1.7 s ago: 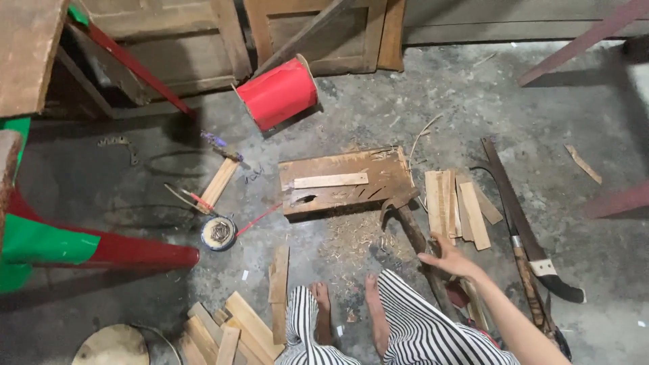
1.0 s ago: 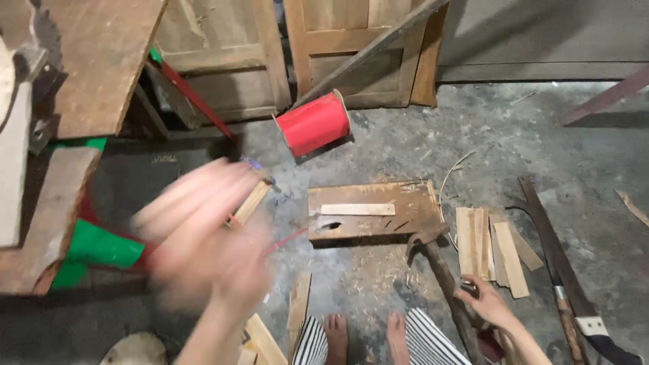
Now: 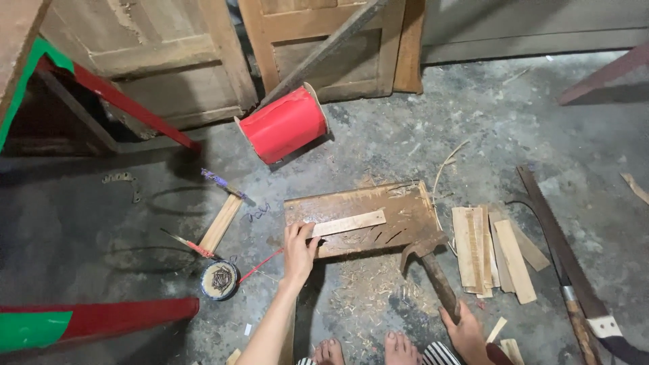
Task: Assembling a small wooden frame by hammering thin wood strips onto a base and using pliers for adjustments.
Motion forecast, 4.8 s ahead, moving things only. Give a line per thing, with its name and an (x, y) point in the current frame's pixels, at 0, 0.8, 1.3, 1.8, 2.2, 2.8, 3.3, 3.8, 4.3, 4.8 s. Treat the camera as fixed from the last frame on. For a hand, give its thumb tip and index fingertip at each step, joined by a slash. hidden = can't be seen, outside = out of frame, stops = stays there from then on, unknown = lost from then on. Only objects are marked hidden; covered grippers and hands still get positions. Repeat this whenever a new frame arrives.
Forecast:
claw hammer: (438, 284) (448, 315) (469, 312) (441, 281) stops
wide pale wood strip: (515, 261) (515, 261) (515, 261) (515, 261) (515, 261) (512, 260) (508, 239) (336, 244) stops
left hand: (317, 237)/(314, 225) (320, 238)/(316, 226) (321, 238)/(316, 227) (321, 238)/(316, 227) (320, 239)/(315, 227) (322, 242)/(317, 230) (310, 243)/(301, 222) (293, 241)/(295, 231) (302, 245)/(300, 237) (302, 246)/(301, 239)
right hand: (441, 310)/(450, 309) (451, 341)/(464, 333) (461, 334)/(475, 328) (575, 337)/(593, 336) (563, 344)/(591, 339) (518, 289)/(537, 279) (502, 271)/(522, 252) (364, 251)/(356, 231) stops

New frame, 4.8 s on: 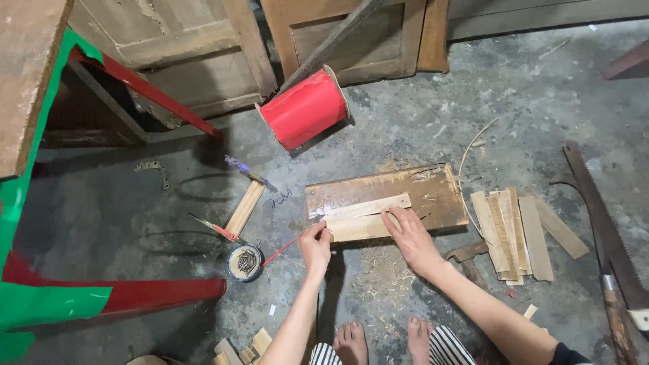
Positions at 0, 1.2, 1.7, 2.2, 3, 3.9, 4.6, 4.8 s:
left hand: (326, 231)/(325, 223) (330, 233)/(325, 223) (330, 233)/(325, 223) (329, 233)/(325, 223) (330, 233)/(325, 223) (328, 229)/(323, 219) (328, 217)/(327, 210) (328, 217)/(332, 212)
right hand: (394, 238)/(382, 216) (402, 233)/(412, 207) (401, 234)/(412, 208) (399, 235)/(413, 208) (399, 235)/(416, 205) (398, 236)/(413, 207) (407, 220)/(413, 204) (408, 222)/(413, 203)

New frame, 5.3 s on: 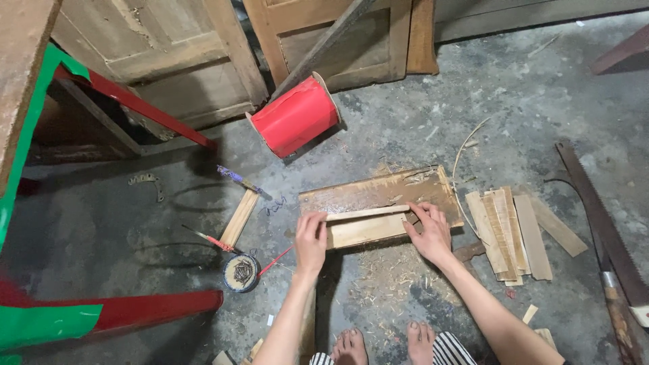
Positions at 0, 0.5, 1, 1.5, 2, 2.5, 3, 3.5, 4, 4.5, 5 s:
wide pale wood strip: (367, 230) (367, 230) (367, 230) (367, 230) (363, 213) (363, 210) (362, 212) (362, 219) (363, 220) (364, 220) (357, 214)
left hand: (322, 224)/(327, 217) (321, 224)/(318, 213) (325, 237)/(320, 228) (326, 243)/(321, 234) (322, 227)/(318, 217) (322, 224)/(317, 214) (322, 222)/(317, 215) (317, 222)/(314, 218) (318, 223)/(316, 218) (319, 223)/(316, 217) (315, 223)/(311, 218)
right hand: (405, 225)/(408, 207) (406, 225)/(407, 207) (406, 227)/(407, 207) (402, 235)/(407, 221) (400, 216)/(404, 201) (398, 215)/(403, 198) (407, 214)/(411, 197) (405, 225)/(407, 212) (405, 226)/(409, 211) (406, 224)/(413, 208) (396, 215)/(404, 196)

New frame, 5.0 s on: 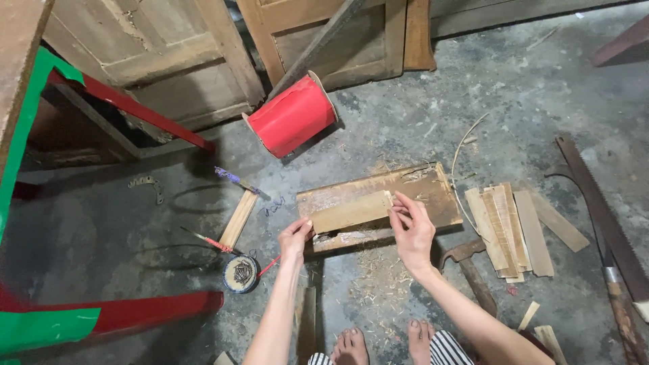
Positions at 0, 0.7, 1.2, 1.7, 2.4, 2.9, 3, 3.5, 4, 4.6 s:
wide pale wood strip: (351, 212) (358, 217) (357, 218) (357, 219) (342, 220) (355, 227) (355, 227) (354, 227) (358, 227) (359, 223)
tan wood strip: hidden hidden (522, 232) (514, 229) (379, 207) (346, 218) (346, 218) (348, 217) (357, 216) (356, 213)
right hand: (390, 213)/(397, 194) (425, 212)/(421, 203) (497, 226)/(505, 226) (501, 222)/(505, 222) (391, 204)/(385, 199) (350, 209)/(348, 207) (349, 209)/(347, 207) (348, 210)/(347, 208) (401, 213)/(401, 205) (397, 216)/(398, 206)

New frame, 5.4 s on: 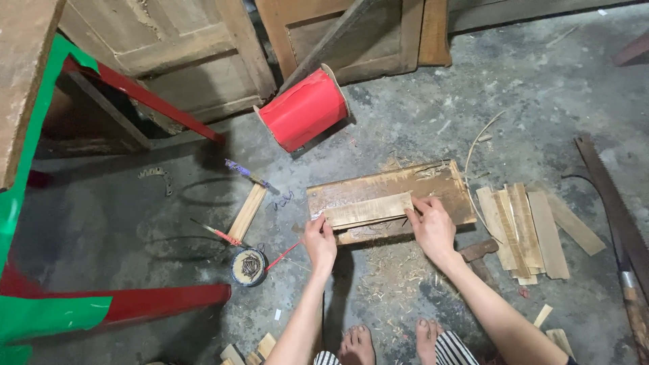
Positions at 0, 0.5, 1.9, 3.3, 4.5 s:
wide pale wood strip: (369, 222) (414, 292) stops
tan wood strip: (368, 210) (393, 200) (425, 316) (420, 263) (386, 239)
red-handled pliers: hidden hidden outside (529, 311) outside
left hand: (326, 226)/(324, 216) (328, 207)/(337, 212) (410, 317)/(443, 310) (414, 274)/(428, 270) (371, 247)/(386, 258)
right hand: (406, 212)/(410, 202) (449, 187)/(451, 175) outside (559, 300)/(537, 271) outside/(405, 361)

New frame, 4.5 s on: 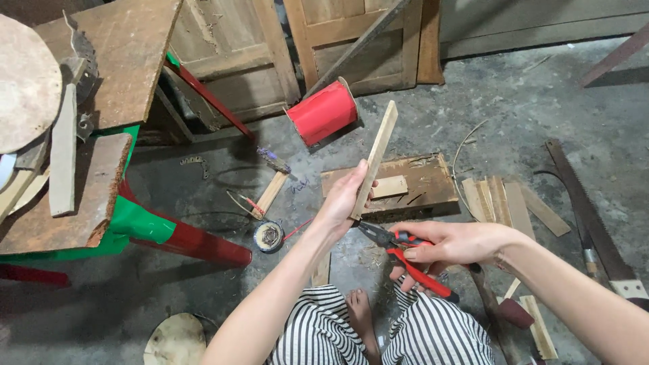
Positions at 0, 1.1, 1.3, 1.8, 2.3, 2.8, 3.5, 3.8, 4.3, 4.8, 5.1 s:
tan wood strip: (374, 160) (373, 153) (373, 151) (386, 147) (386, 142) (391, 145) (386, 143) (387, 143) (390, 141) (401, 137) (404, 128)
red-handled pliers: (404, 251) (404, 244) (406, 239) (404, 229) (404, 228) (404, 234) (402, 239) (402, 238) (405, 243) (404, 238) (411, 244)
left hand: (364, 161)/(374, 177) (360, 156)/(376, 170) (360, 152)/(376, 167) (372, 148)/(387, 163) (372, 147)/(387, 164) (376, 154)/(388, 175) (370, 153)/(385, 171) (370, 155)/(386, 169) (378, 160)/(392, 163) (384, 163)/(395, 150) (381, 158)/(386, 186)
right hand: (405, 255)/(382, 234) (406, 248)/(387, 241) (409, 243)/(388, 235) (406, 232)/(389, 231) (403, 231)/(387, 229) (405, 236)/(387, 233) (407, 241)/(386, 228) (403, 241)/(387, 242) (391, 242)/(385, 261) (387, 245)/(399, 252) (394, 242)/(402, 263)

